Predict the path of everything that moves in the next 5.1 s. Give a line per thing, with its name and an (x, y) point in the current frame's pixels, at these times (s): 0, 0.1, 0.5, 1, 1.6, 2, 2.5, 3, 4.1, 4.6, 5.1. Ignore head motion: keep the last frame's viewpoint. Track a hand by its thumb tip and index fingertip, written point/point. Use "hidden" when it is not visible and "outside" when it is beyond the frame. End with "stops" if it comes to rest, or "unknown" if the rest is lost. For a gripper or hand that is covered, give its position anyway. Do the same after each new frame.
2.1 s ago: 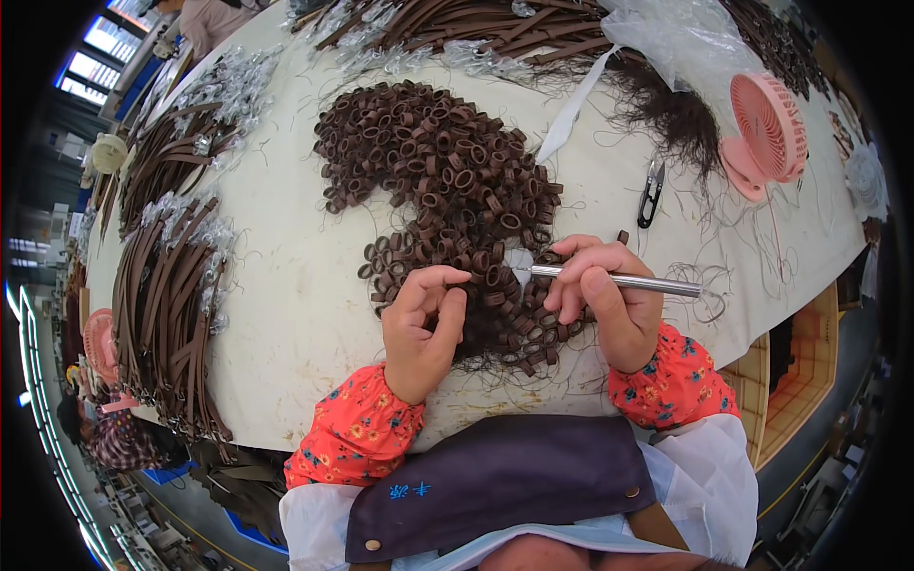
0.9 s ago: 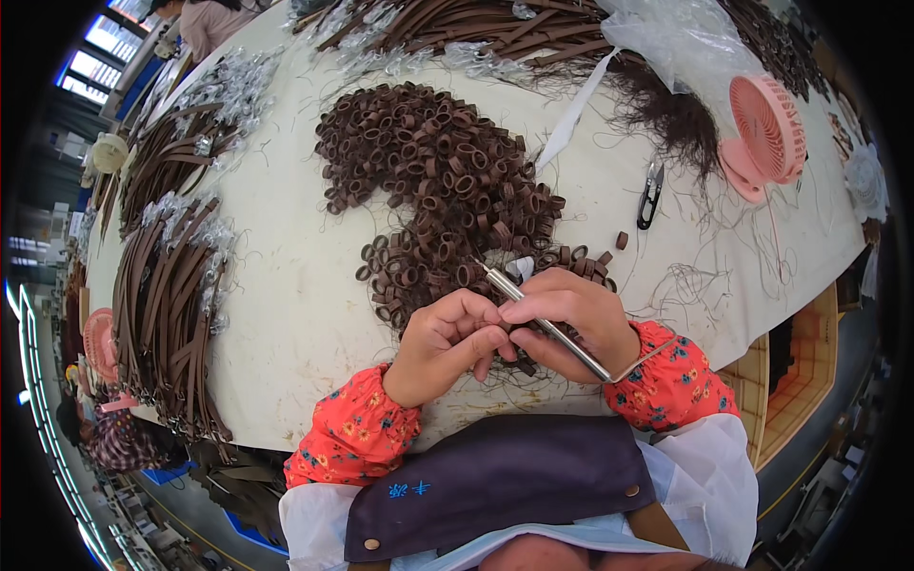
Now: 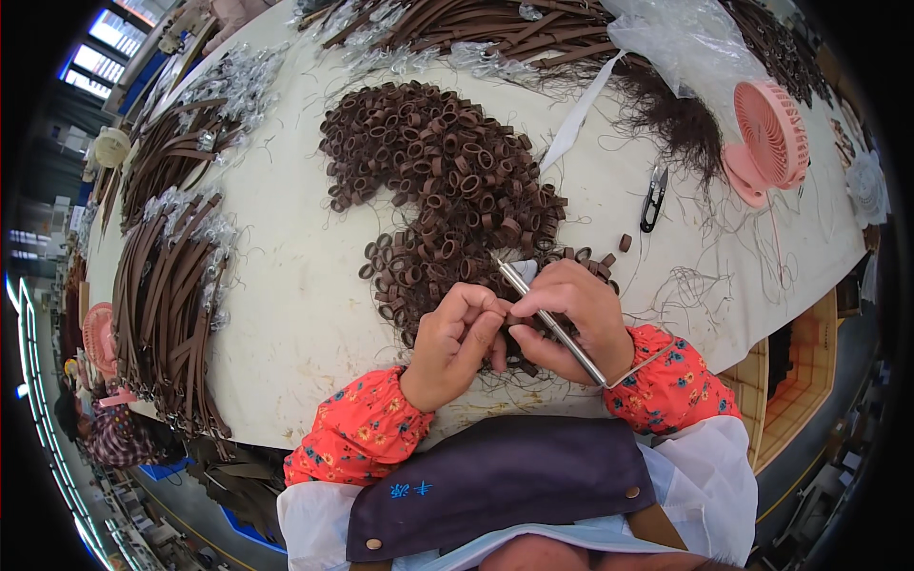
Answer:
silver pen-shaped thread burner: (551, 323) (555, 318) (553, 319) (592, 289) (564, 251) (592, 293) (592, 297) (590, 297) (570, 306) (564, 319) (553, 317)
small brown leather loop: (510, 318) (512, 317) (513, 316) (550, 283) (551, 289) (552, 292) (552, 294) (550, 294) (525, 300) (520, 310) (515, 308)
left hand: (494, 316)/(498, 310) (490, 313)/(494, 307) (497, 317)/(496, 309) (303, 436)/(334, 423) outside outside outside outside (476, 333)/(486, 297) (504, 316)/(510, 298) (499, 316)/(504, 301)
right hand: (525, 324)/(526, 306) (525, 323)/(527, 302) (529, 322)/(523, 298) (554, 287)/(556, 264) (559, 300)/(560, 280) (563, 298)/(567, 277) (560, 298)/(564, 277) (559, 304)/(562, 281) (539, 305)/(541, 286) (536, 317)/(535, 301) (532, 315)/(527, 300)

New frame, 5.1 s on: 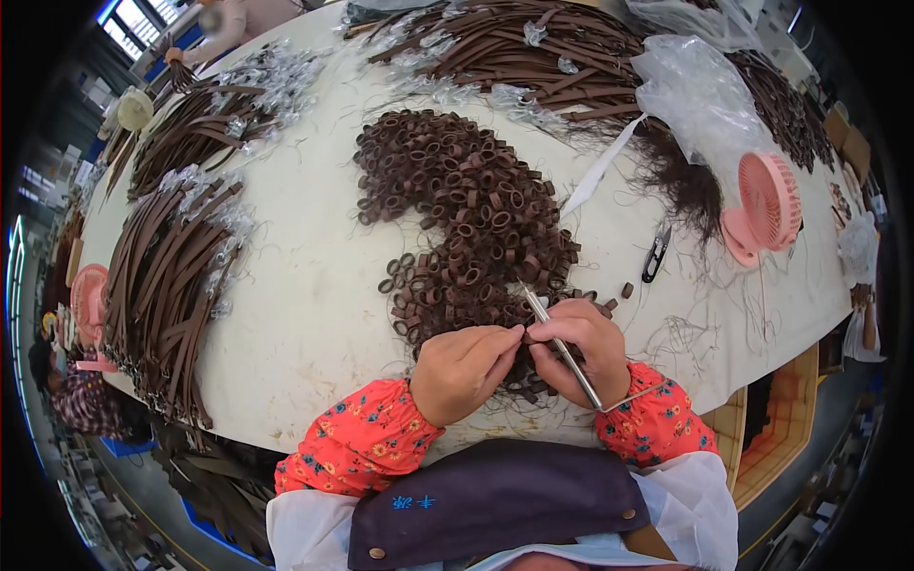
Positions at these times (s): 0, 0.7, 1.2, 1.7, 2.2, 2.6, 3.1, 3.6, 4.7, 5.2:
silver pen-shaped thread burner: (561, 348) (556, 357) (599, 331) (596, 332) (585, 339) (573, 341) (564, 353) (556, 351) (562, 348) (553, 369)
small brown leather loop: (527, 337) (519, 346) (514, 347) (513, 348) (516, 346) (532, 332) (525, 345) (516, 345) (522, 341) (520, 358)
left hand: (509, 344)/(518, 330) (508, 337)/(510, 332) (498, 332)/(499, 328) (497, 332)/(499, 329) (498, 333)/(500, 328) (502, 333)/(502, 320) (507, 341)/(512, 337) (502, 332)/(503, 328) (510, 340)/(521, 337) (516, 346)/(521, 351)
right hand: (541, 345)/(541, 330) (535, 351)/(536, 338) (587, 328)/(565, 340) (578, 331)/(557, 343) (549, 346)/(548, 329) (550, 336)/(555, 319) (540, 346)/(545, 334) (535, 352)/(533, 326) (534, 347)/(539, 332) (541, 372)/(530, 357)

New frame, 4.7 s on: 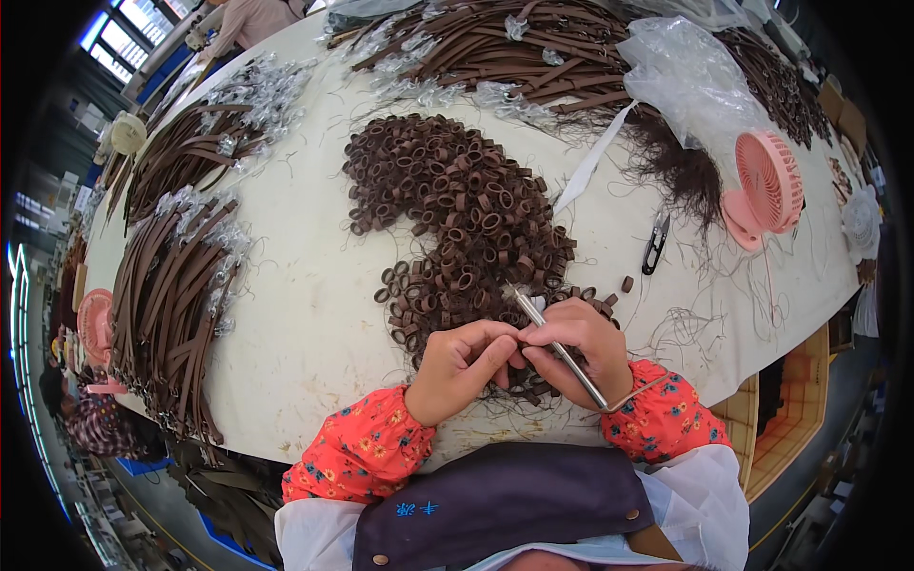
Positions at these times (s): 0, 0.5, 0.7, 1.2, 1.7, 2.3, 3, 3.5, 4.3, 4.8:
silver pen-shaped thread burner: (560, 350) (552, 371) (552, 374) (562, 348) (551, 360) (549, 361) (592, 331) (593, 330) (569, 333) (599, 322)
small brown leather loop: (520, 344) (519, 361) (516, 364) (520, 344) (514, 350) (509, 349) (507, 352) (507, 351) (524, 338) (507, 327)
left hand: (508, 344)/(520, 339) (514, 349)/(520, 354) (511, 354)/(515, 354) (505, 344)/(507, 340) (502, 342)/(505, 336) (493, 336)/(494, 330) (490, 338)/(488, 331) (491, 338)/(488, 330) (512, 350)/(514, 334) (496, 337)/(495, 331)
right hand: (532, 349)/(534, 335) (540, 375)/(527, 360) (536, 374)/(527, 364) (530, 355)/(533, 332) (528, 357)/(529, 343) (527, 356)/(524, 340) (575, 335)/(550, 340) (575, 336)/(551, 336) (536, 347)/(542, 310) (579, 321)/(564, 310)

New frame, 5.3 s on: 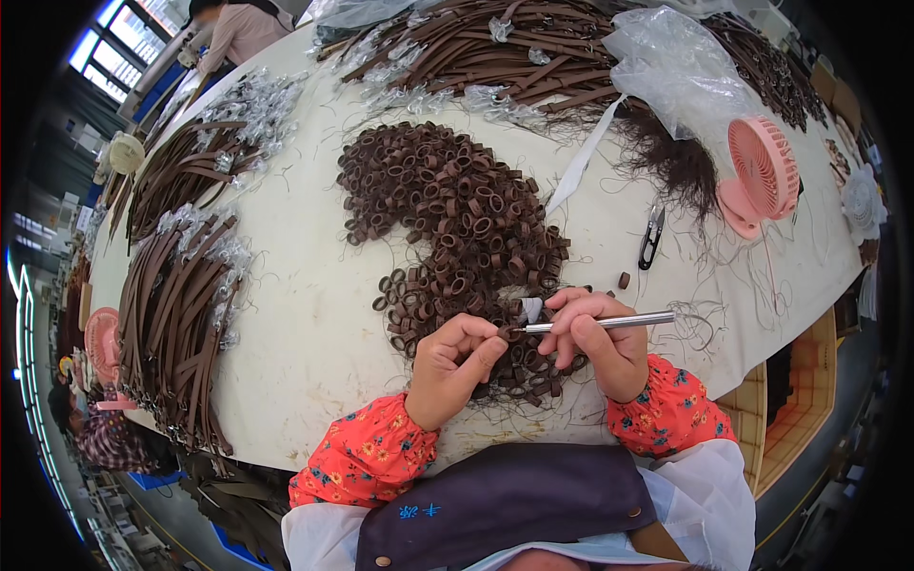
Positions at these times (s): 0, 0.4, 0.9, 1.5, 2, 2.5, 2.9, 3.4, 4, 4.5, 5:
silver pen-shaped thread burner: (598, 323) (556, 334) (560, 350) (584, 325) (592, 328) (601, 320) (607, 313) (598, 322) (555, 349) (556, 351) (549, 353)
small brown leather loop: hidden hidden hidden hidden hidden hidden hidden (505, 339) (519, 349) (521, 348) (509, 347)
left hand: (500, 341)/(498, 336) (505, 352)/(509, 342) (513, 353)/(519, 335) (497, 337)/(500, 337) (493, 333)/(495, 335) (488, 331)/(491, 328) (475, 351)/(500, 338) (494, 347)/(499, 338) (503, 359)/(506, 338) (504, 351)/(509, 343) (494, 341)/(499, 336)
right hand: (581, 321)/(562, 332) (532, 351)/(532, 320) (531, 353)/(531, 336) (567, 332)/(553, 313) (574, 327)/(554, 338) (587, 316)/(564, 324) (592, 308)/(567, 310) (579, 323)/(559, 317) (530, 353)/(532, 334) (534, 350)/(532, 335) (525, 354)/(529, 334)

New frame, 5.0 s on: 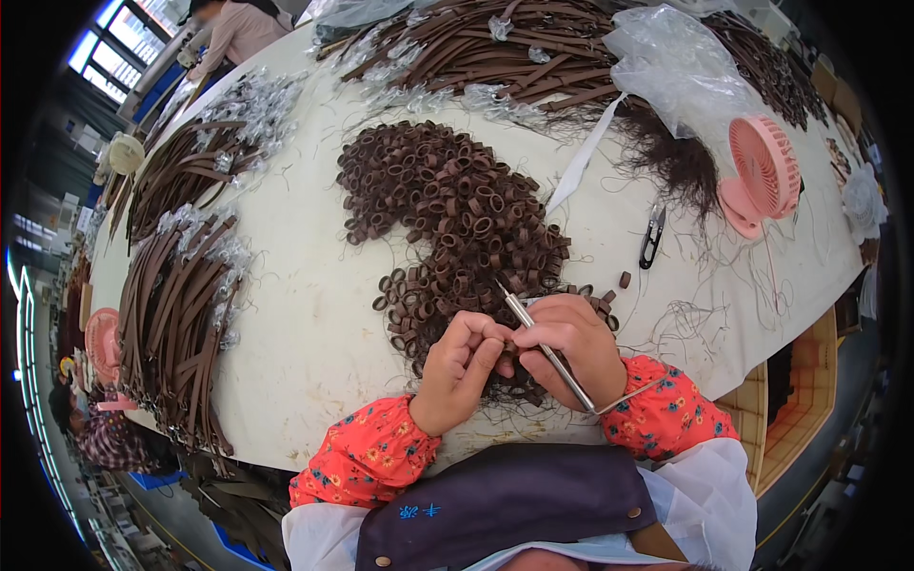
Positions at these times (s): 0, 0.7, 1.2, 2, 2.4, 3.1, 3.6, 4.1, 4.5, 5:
silver pen-shaped thread burner: (550, 353) (589, 324) (580, 333) (555, 353) (578, 329) (587, 324) (552, 342) (567, 324) (568, 320) (598, 316)
small brown leather loop: (510, 347) (509, 350) (511, 350) (520, 351) (506, 346) (509, 350) (513, 349) (522, 337) (524, 335) (503, 331)
left hand: (495, 340)/(500, 336) (492, 342)/(492, 333) (494, 341)/(496, 334) (507, 347)/(512, 342) (490, 336)/(495, 333) (491, 339)/(494, 336) (496, 339)/(499, 334) (505, 340)/(514, 319) (510, 345)/(512, 333) (493, 333)/(492, 332)
right hand: (526, 353)/(529, 334) (578, 322)/(557, 339) (544, 346)/(543, 329) (535, 353)/(536, 336) (556, 335)/(548, 323) (573, 326)/(554, 339) (531, 355)/(533, 331) (536, 340)/(541, 304) (537, 335)/(540, 299) (578, 315)/(562, 311)

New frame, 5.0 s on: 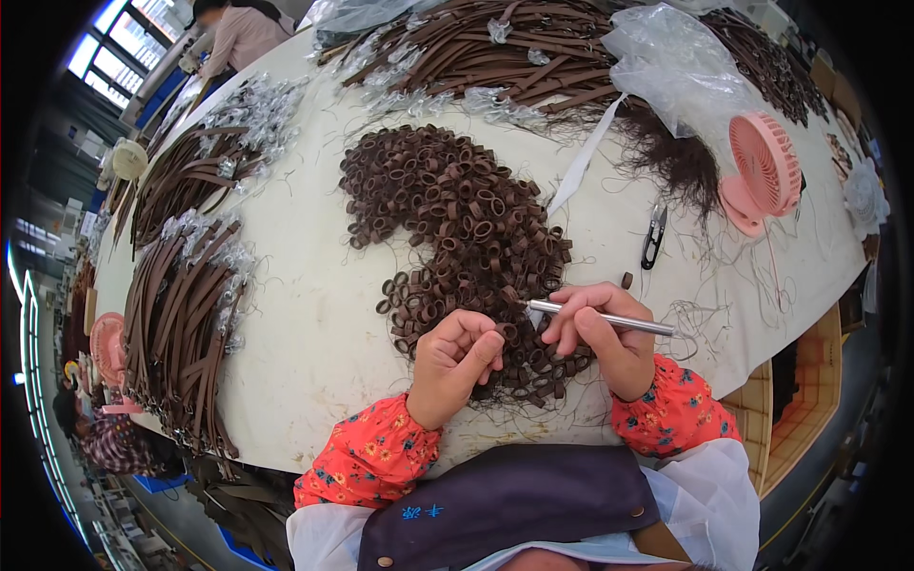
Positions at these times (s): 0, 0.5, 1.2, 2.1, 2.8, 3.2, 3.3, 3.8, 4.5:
silver pen-shaped thread burner: (600, 317) (598, 331) (590, 345) (610, 325) (607, 324) (557, 352) (550, 353) stops
left hand: (495, 335)/(495, 334) (496, 335)/(495, 334) (496, 335)/(495, 333) (500, 365)/(514, 347) (501, 360)/(504, 341) (515, 374)/(505, 355) (516, 367)/(511, 348) (512, 370)/(508, 361) (502, 349)/(509, 344)
right hand: (579, 317)/(564, 312) (578, 327)/(562, 338) (565, 343)/(552, 346) (591, 322)/(574, 326) (588, 322)/(569, 321) (533, 366)/(531, 343) (529, 365)/(526, 343) (528, 361)/(523, 346) (532, 360)/(531, 348)

